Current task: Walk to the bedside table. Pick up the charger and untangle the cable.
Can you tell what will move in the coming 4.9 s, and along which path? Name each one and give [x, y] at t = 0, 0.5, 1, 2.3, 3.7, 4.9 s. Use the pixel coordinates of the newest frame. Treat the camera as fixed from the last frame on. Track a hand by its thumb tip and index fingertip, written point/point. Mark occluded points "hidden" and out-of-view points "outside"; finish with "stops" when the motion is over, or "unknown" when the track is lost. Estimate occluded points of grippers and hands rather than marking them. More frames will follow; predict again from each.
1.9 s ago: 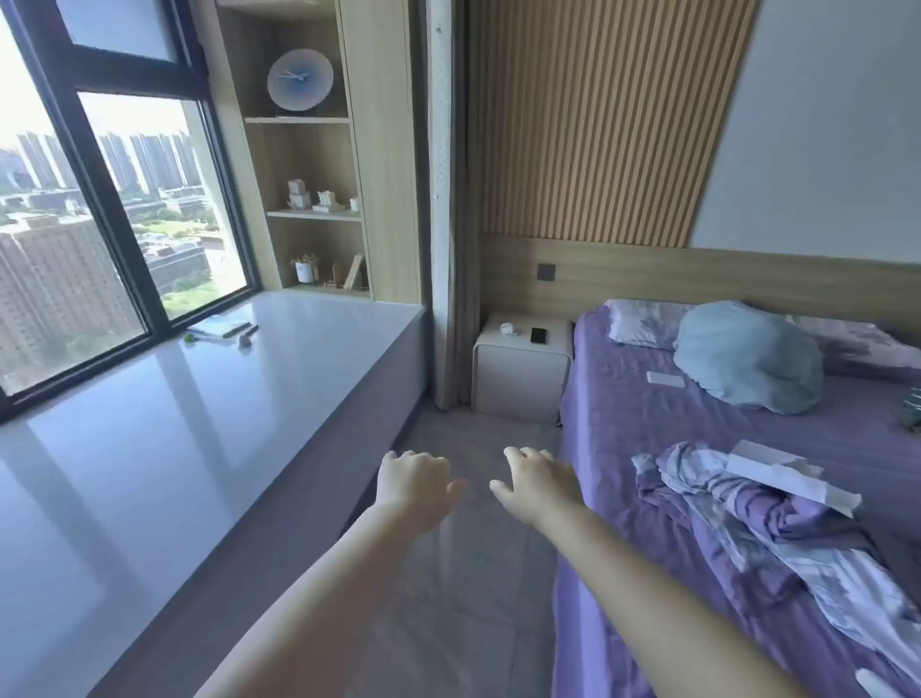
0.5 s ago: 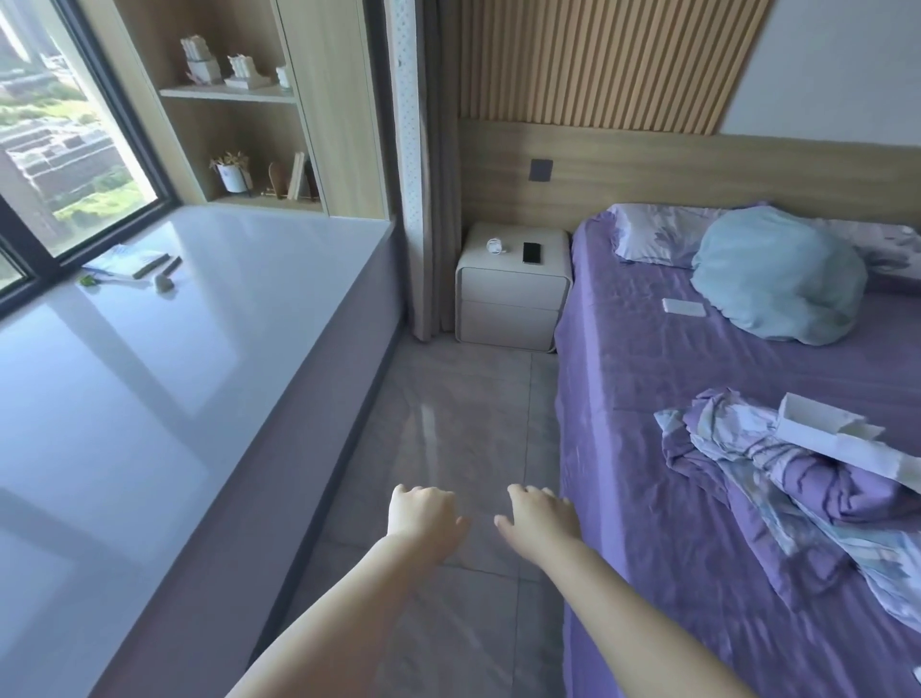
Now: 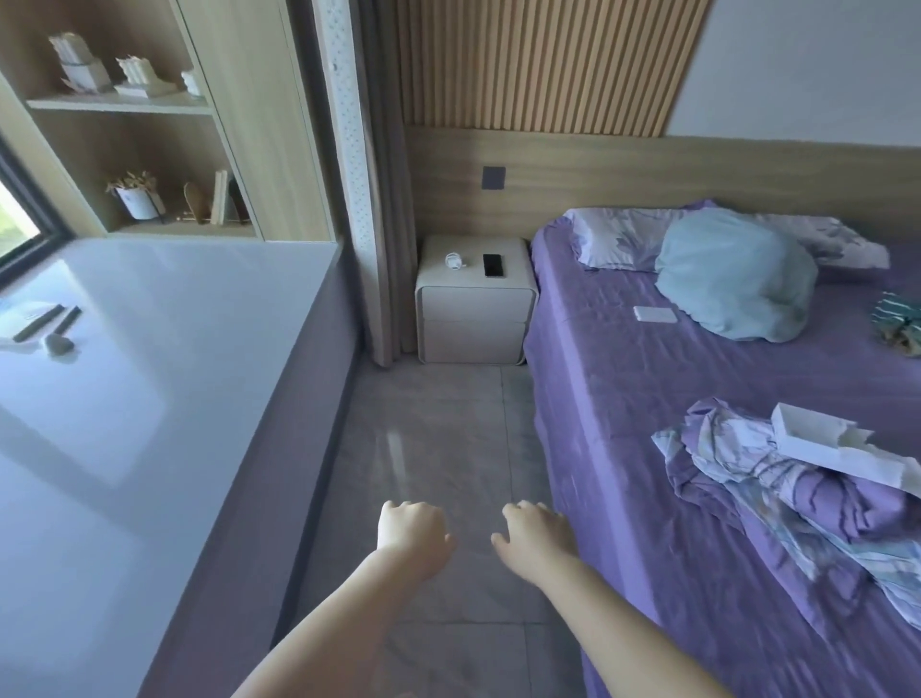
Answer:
left hand: [447, 529]/[430, 536] [427, 458]/[412, 465] [466, 386]/[456, 395] [470, 269]/[463, 274] [476, 219]/[470, 227] [474, 234]/[468, 241]
right hand: [497, 529]/[511, 516] [464, 459]/[479, 449] [493, 386]/[503, 385] [490, 270]/[495, 270] [495, 219]/[500, 224] [494, 235]/[497, 239]

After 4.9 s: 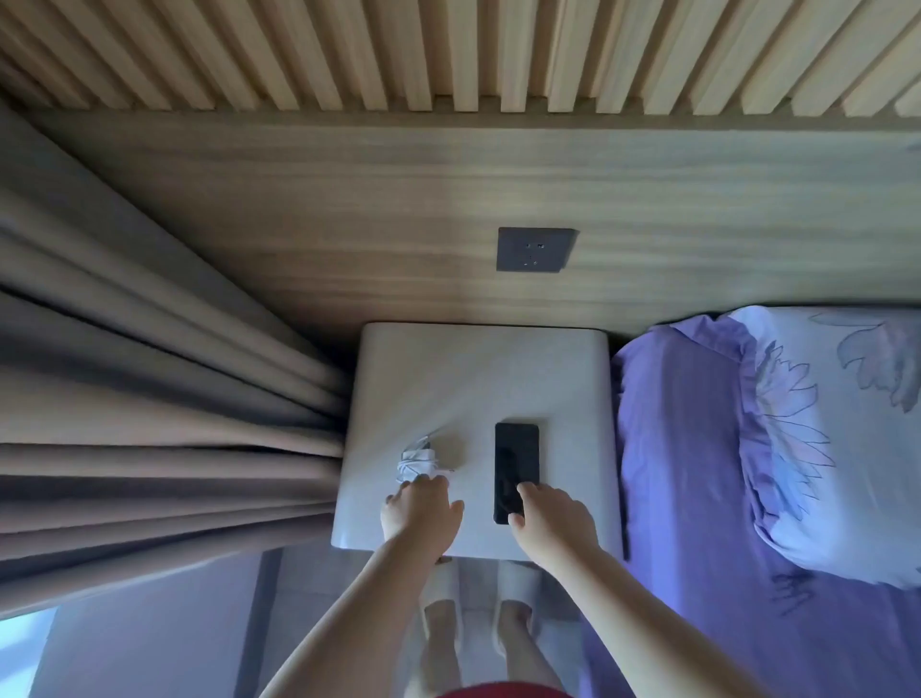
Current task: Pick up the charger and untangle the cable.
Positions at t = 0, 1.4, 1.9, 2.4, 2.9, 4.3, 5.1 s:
white charger with cable: [419, 462] [498, 442] [504, 430] [510, 425] [505, 410] [482, 399] [530, 326]
left hand: [456, 494]/[444, 483] [505, 433]/[511, 427] [476, 406]/[481, 418] [449, 396]/[416, 411] [498, 418]/[489, 394] [491, 397]/[475, 358] [508, 394]/[520, 389]
right hand: [517, 504]/[525, 499] [506, 463]/[492, 440] [496, 444]/[515, 415] [516, 427]/[519, 414] [507, 422]/[509, 404] [493, 411]/[489, 396] [528, 317]/[515, 333]

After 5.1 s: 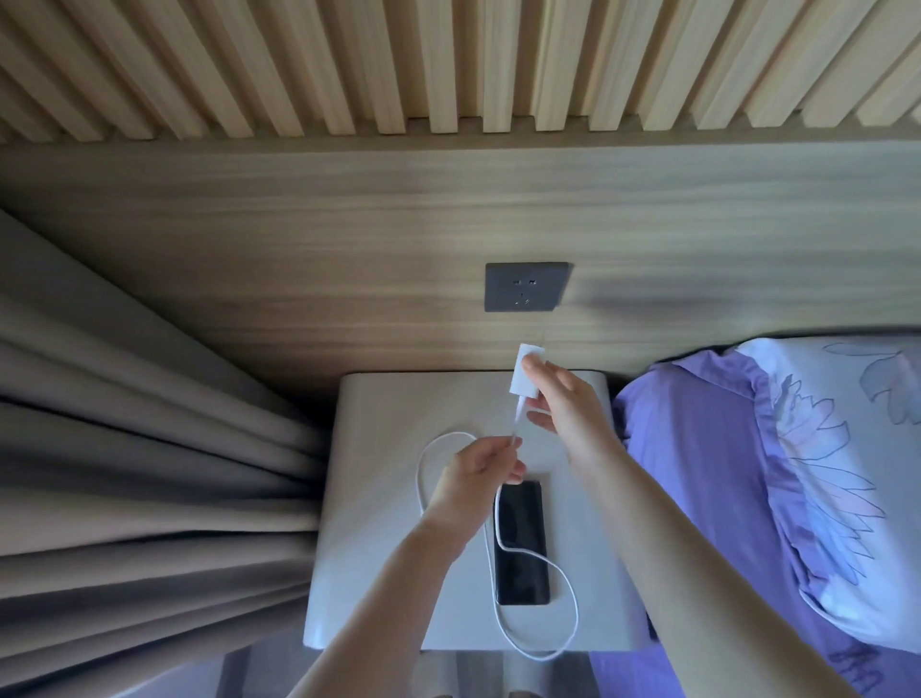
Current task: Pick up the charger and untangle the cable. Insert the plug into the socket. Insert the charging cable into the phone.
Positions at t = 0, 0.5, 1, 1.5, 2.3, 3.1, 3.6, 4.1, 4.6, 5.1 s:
white charger with cable: [527, 370] [527, 327] [525, 317] [526, 315] [526, 309] [534, 304] [533, 300] [522, 301] [517, 298] [518, 294]
left hand: [507, 451]/[521, 444] [511, 452]/[528, 442] [513, 452]/[529, 432] [511, 443]/[529, 432] [517, 463]/[530, 457] [412, 507]/[432, 516] [450, 514]/[444, 511] [527, 560]/[522, 560] [522, 566]/[484, 552] [530, 567]/[491, 557]
right hand: [525, 360]/[512, 380] [521, 312]/[524, 340] [524, 297]/[525, 318] [525, 304]/[523, 323] [526, 309]/[514, 330] [509, 510]/[500, 503] [507, 518]/[508, 494] [513, 575]/[497, 559] [550, 589]/[539, 606] [550, 587]/[541, 588]

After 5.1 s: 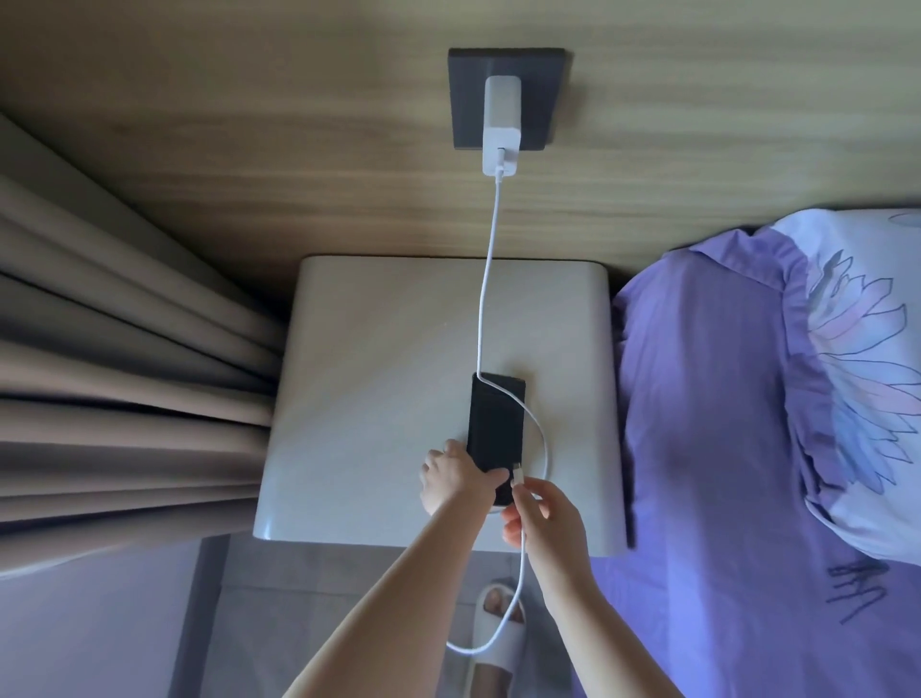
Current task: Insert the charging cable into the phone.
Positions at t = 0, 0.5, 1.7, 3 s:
black smartphone: [495, 438] [421, 436] [383, 422] [417, 426]
left hand: [501, 469]/[459, 458] [420, 453]/[425, 463] [386, 448]/[396, 450] [410, 451]/[407, 443]
right hand: [518, 487]/[508, 487] [449, 491]/[437, 506] [395, 500]/[385, 536] [461, 453]/[442, 454]

